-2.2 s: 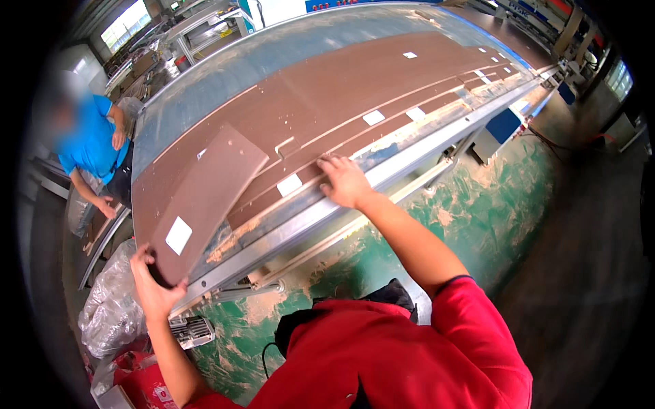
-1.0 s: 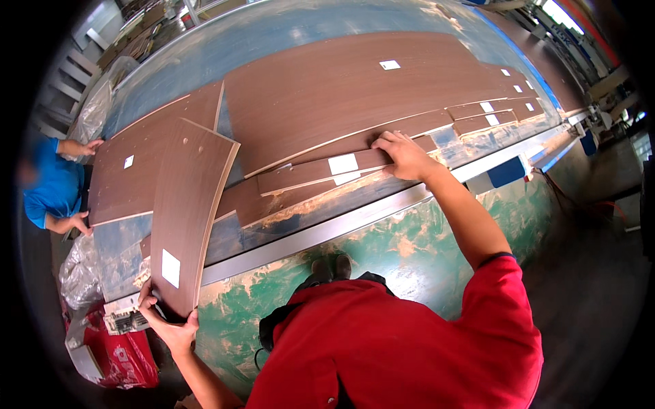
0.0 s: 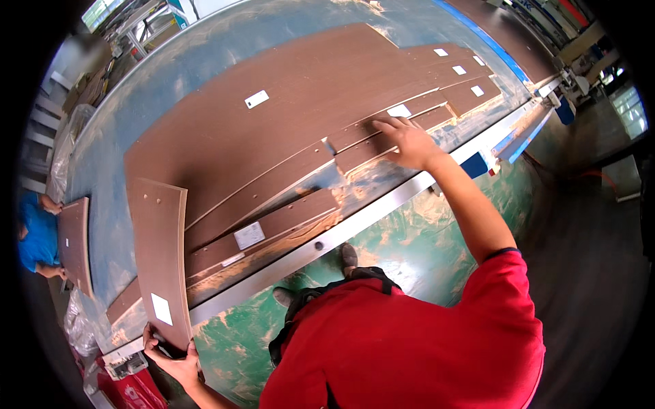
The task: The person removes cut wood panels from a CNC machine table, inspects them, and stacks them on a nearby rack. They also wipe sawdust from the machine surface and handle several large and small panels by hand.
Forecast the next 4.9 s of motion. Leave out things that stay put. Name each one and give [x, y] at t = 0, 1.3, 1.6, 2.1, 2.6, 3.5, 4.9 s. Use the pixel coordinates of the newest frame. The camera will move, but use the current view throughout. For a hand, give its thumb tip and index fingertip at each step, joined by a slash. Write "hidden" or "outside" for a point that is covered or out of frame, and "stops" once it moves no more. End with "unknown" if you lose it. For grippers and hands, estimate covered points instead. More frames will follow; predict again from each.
stack of wide brown wood panels: [161, 264] [157, 300] [157, 294] [165, 267] [123, 346] [148, 336] [153, 330]
narrow brown wood strip: [391, 140] [258, 219] [257, 227] stops
narrow brown wood strip: [384, 119] [384, 119] [387, 111] [392, 129] [237, 205] [242, 225] [242, 228]
left hand: [190, 341]/[157, 338] [223, 380]/[188, 396] [212, 366]/[176, 373] [213, 348]/[175, 359] [196, 399]/outside [214, 391]/[192, 408] [217, 385]/[194, 401]
right hand: [384, 160]/[373, 132] [260, 238]/[236, 210] [370, 126]/[357, 102] [406, 134]/[391, 117] [250, 216]/[238, 186] [255, 238]/[234, 210] [259, 247]/[238, 218]

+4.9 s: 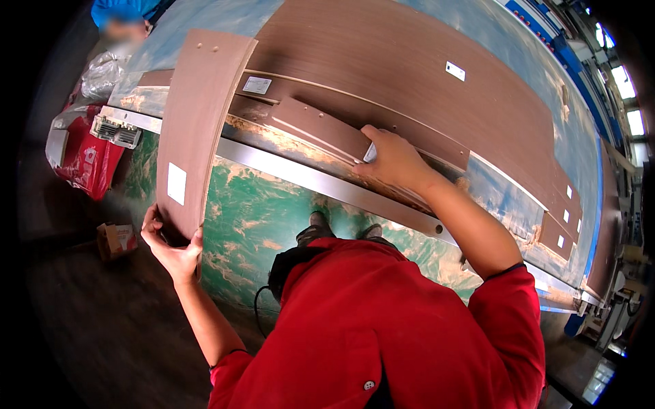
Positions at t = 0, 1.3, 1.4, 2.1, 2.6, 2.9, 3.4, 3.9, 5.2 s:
stack of wide brown wood panels: [198, 133] [197, 196] [198, 199] [215, 269] [260, 297] [267, 305] [280, 293] [293, 292] [139, 309]
narrow brown wood strip: [348, 158] [340, 149] [340, 150] [344, 160] [399, 156] [430, 164] [495, 183] [522, 185] [319, 111]
narrow brown wood strip: [350, 152] [337, 151] [336, 151] [347, 163] [397, 157] [426, 164] [496, 177] [520, 185] [325, 108]
narrow brown wood strip: [353, 143] [354, 179] [354, 181] [392, 216] [457, 214] [494, 237] [551, 222] [570, 235] [343, 129]
left hand: [200, 229]/[161, 221] [242, 298]/[195, 303] [243, 300]/[196, 305] [284, 349]/[234, 358] [327, 368]/[279, 382] [334, 373]/[286, 390] [347, 365]/[297, 376] [357, 357]/[308, 355] [237, 373]/[199, 361]
right hand: [358, 170]/[365, 136] [346, 186]/[351, 139] [345, 188]/[352, 140] [368, 193]/[359, 134] [437, 194]/[434, 148] [469, 214]/[472, 164] [538, 207]/[522, 165] [556, 222]/[550, 182] [322, 118]/[308, 85]

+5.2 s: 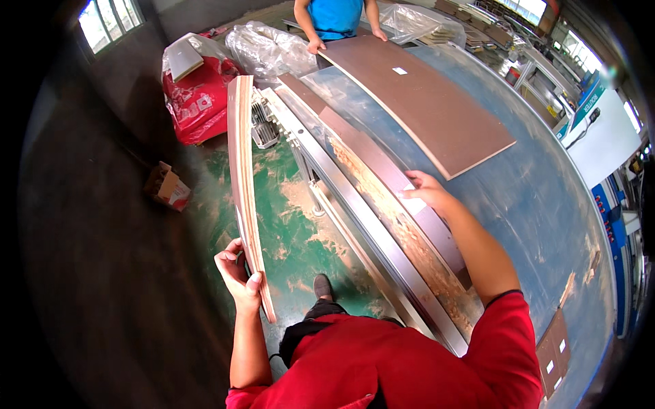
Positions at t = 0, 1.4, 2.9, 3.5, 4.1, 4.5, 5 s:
stack of wide brown wood panels: [245, 194] [250, 153] [247, 168] [249, 164] [218, 177] [198, 189] [144, 206]
narrow brown wood strip: [399, 194] [370, 187] [427, 170] [436, 179] [433, 186] [423, 208] [359, 196]
narrow brown wood strip: [403, 196] [367, 191] [425, 174] [433, 184] [436, 192] [431, 206] [368, 193]
narrow brown wood strip: [407, 198] [365, 199] [424, 182] [432, 191] [441, 200] [443, 201] [378, 186]
long narrow brown wood strip: [353, 138] [353, 148] [422, 144] [425, 146] [411, 142] [387, 155] [335, 150]
left hand: [259, 273]/[233, 254] [251, 210]/[236, 200] [258, 234]/[242, 220] [254, 233]/[241, 219] [225, 237]/[219, 225] [213, 245]/[209, 228] [162, 260]/[164, 237]
right hand: [400, 193]/[402, 174] [368, 210]/[381, 176] [431, 197]/[446, 162] [436, 210]/[453, 173] [435, 203]/[453, 173] [437, 194]/[427, 186] [368, 165]/[357, 179]

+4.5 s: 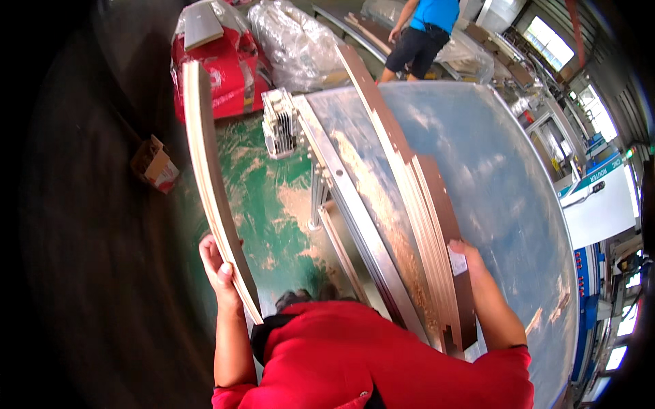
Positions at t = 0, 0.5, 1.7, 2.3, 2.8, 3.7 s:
stack of wide brown wood panels: [213, 194] [144, 200] [164, 62] [240, 25] [306, 6] [383, 10]
narrow brown wood strip: [434, 251] [388, 238] [242, 84] [257, 65] [317, 49] [393, 43]
narrow brown wood strip: [441, 251] [397, 237] [244, 84] [257, 65] [317, 49] [393, 43]
narrow brown wood strip: [452, 248] [408, 233] [247, 82] [257, 66] [317, 49] [394, 43]
long narrow brown wood strip: [410, 194] [365, 184] [244, 60] [280, 49] [336, 42] [400, 41]
left hand: [228, 264]/[218, 237] [163, 269]/[162, 237] [148, 80]/[163, 83] [224, 31]/[235, 38] [291, 6]/[300, 15] [374, 5]/[378, 15]
right hand: [451, 242]/[440, 230] [405, 211]/[388, 219] [243, 75]/[255, 77] [252, 60]/[271, 67] [314, 41]/[328, 56] [392, 36]/[399, 50]

